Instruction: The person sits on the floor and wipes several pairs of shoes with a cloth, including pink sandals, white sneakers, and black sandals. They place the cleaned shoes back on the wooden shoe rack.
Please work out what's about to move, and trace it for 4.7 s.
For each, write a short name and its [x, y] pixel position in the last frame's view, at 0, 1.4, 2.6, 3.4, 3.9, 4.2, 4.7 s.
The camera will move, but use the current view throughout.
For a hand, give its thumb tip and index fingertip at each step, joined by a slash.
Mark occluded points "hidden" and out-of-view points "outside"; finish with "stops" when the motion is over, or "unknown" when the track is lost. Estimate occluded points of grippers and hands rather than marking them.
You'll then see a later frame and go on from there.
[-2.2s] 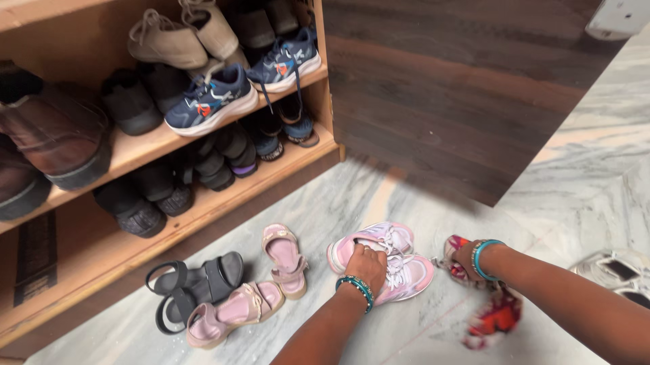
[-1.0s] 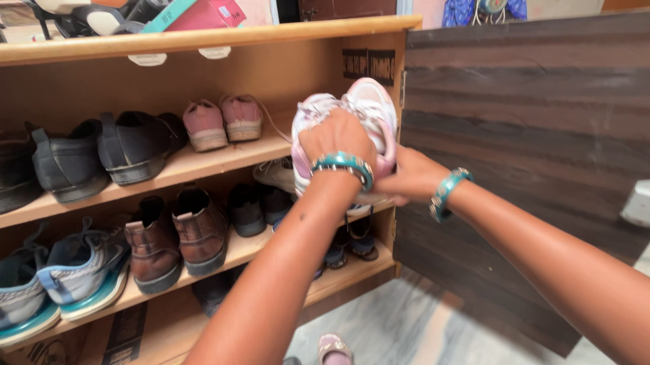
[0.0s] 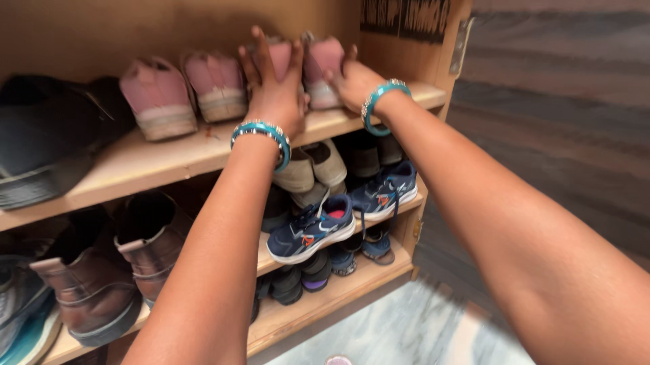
left hand: [304, 103]/[298, 43] outside outside outside outside outside outside
right hand: [317, 68]/[352, 34] outside outside outside outside outside outside

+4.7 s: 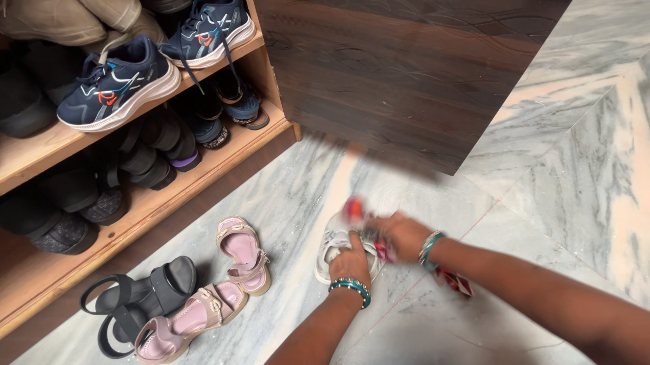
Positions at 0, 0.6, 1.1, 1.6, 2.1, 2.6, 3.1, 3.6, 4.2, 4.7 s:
white sneaker: [336, 246] [337, 246] [343, 243] [342, 244] [337, 247] [335, 251] [340, 249] [340, 244] [339, 242] [213, 75]
white sneaker: [374, 260] [382, 272] [388, 269] [390, 268] [392, 271] [389, 271] [390, 279] [387, 271] [381, 269] [300, 91]
colourful patterned cloth: [384, 241] [369, 235] [397, 216] [368, 208] [366, 228] [348, 214] [369, 219] [389, 223] [404, 247] hidden
left hand: [357, 266]/[347, 233] [359, 273]/[357, 240] [360, 273]/[359, 248] [363, 279]/[363, 249] [364, 277]/[365, 258] [362, 272]/[362, 253] [359, 270]/[360, 249] [358, 267]/[357, 253] [351, 256]/[353, 244] [265, 116]/[255, 100]
right hand: [391, 245]/[368, 217] [392, 247]/[370, 234] [398, 211]/[390, 200] [386, 239]/[365, 205] [380, 238]/[368, 233] [369, 241]/[345, 223] [365, 213]/[364, 200] [404, 238]/[393, 229] [420, 252]/[400, 241] [301, 154]/[356, 73]

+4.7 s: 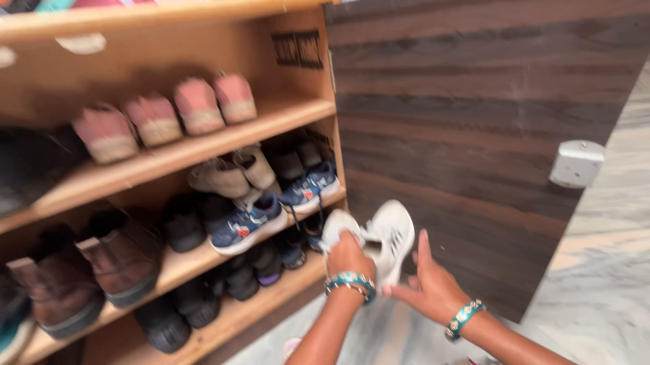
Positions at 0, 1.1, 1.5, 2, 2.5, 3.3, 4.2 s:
white sneaker: [340, 233] [267, 98] [268, 98] [267, 90] [275, 99] hidden [196, 286]
white sneaker: [388, 241] [300, 84] [292, 84] [289, 65] [292, 83] hidden [248, 280]
left hand: [359, 255]/[352, 242] [307, 98]/[299, 90] [303, 113]/[302, 97] [283, 109]/[274, 83] [269, 104]/[268, 95] [231, 330]/[219, 284] outside
right hand: [386, 289]/[429, 230] [311, 99]/[309, 83] [304, 113]/[298, 72] [307, 85]/[303, 73] [291, 108]/[297, 81] [238, 316]/[231, 275] outside/[221, 358]

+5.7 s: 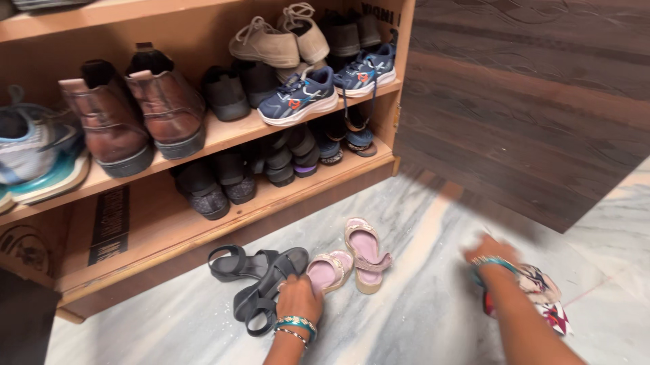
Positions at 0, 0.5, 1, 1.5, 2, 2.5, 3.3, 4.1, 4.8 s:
colourful patterned cloth: [528, 292] [406, 226] [334, 266] [362, 255] [460, 205] [419, 252] [419, 255] [379, 260] [410, 280]
pink sandal: [366, 253] [366, 253] [366, 253] [366, 253] [366, 253] [366, 253] [366, 270] [367, 266] [377, 276]
left hand: [318, 290]/[307, 285] [337, 289]/[322, 264] [329, 318]/[319, 277] [342, 306]/[329, 276] [343, 324]/[315, 271] [339, 319]/[317, 283] [363, 320]/[362, 280] [353, 308]/[360, 296] [349, 306]/[358, 295]
right hand: [465, 252]/[480, 236] [412, 225]/[419, 225] [332, 320]/[327, 303] [380, 258]/[385, 254] [492, 202]/[485, 201] [403, 266]/[414, 253] [385, 265]/[383, 262] [373, 275]/[363, 259] [414, 265]/[409, 271]

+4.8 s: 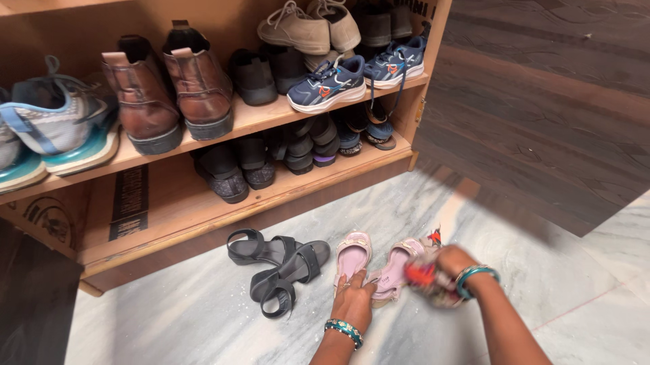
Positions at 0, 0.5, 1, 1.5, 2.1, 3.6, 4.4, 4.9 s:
colourful patterned cloth: [431, 276] [425, 242] [415, 235] [428, 246] [370, 256] [363, 238] [372, 246] [385, 229]
pink sandal: [352, 261] [353, 261] [352, 261] [354, 260] [347, 272] [354, 276] [352, 281] [359, 274]
pink sandal: [396, 270] [396, 270] [392, 270] [395, 267] [397, 270] [395, 285] [399, 287] [397, 279]
left hand: [367, 297]/[376, 288] [376, 306]/[374, 292] [376, 302]/[374, 290] [379, 305]/[373, 280] [378, 306]/[319, 266] [387, 317]/[390, 296] [375, 301]/[391, 293] [375, 305]/[390, 294]
right hand: [432, 262]/[427, 268] [419, 268]/[414, 242] [410, 250]/[412, 234] [439, 236]/[443, 229] [362, 281]/[346, 270] [370, 236]/[361, 222] [364, 250]/[376, 248] [395, 236]/[391, 221]

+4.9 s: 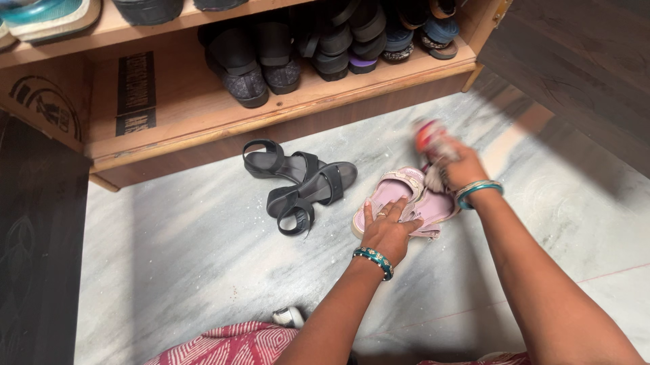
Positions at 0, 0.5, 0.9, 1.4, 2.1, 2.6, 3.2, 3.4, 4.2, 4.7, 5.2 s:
colourful patterned cloth: [435, 150] [435, 159] [422, 178] [413, 178] [484, 188] [496, 180] stops
pink sandal: [390, 199] [391, 199] [383, 202] [378, 201] [405, 198] [396, 198] [325, 122] [193, 111] [89, 91] [79, 88] [82, 93]
pink sandal: [433, 209] [434, 207] [431, 213] [444, 199] [447, 208] [442, 204] [373, 102] [242, 82] [115, 79] [107, 78] [107, 76]
left hand: [404, 233]/[422, 223] [406, 235]/[421, 223] [405, 235]/[420, 223] [405, 233]/[421, 220] [402, 238]/[387, 183] [391, 240]/[365, 200] [352, 169]/[302, 146] [234, 155]/[174, 141] [115, 122]/[65, 105] [117, 123]/[77, 100] [147, 120]/[154, 94]
right hand: [438, 161]/[435, 143] [449, 162]/[443, 152] [442, 191]/[425, 183] [412, 196]/[393, 181] [487, 194]/[502, 175] [406, 194]/[423, 195] [372, 132]/[364, 128] [259, 115]/[255, 109] [140, 115]/[138, 86] [139, 99]/[127, 70] [232, 128]/[205, 104]

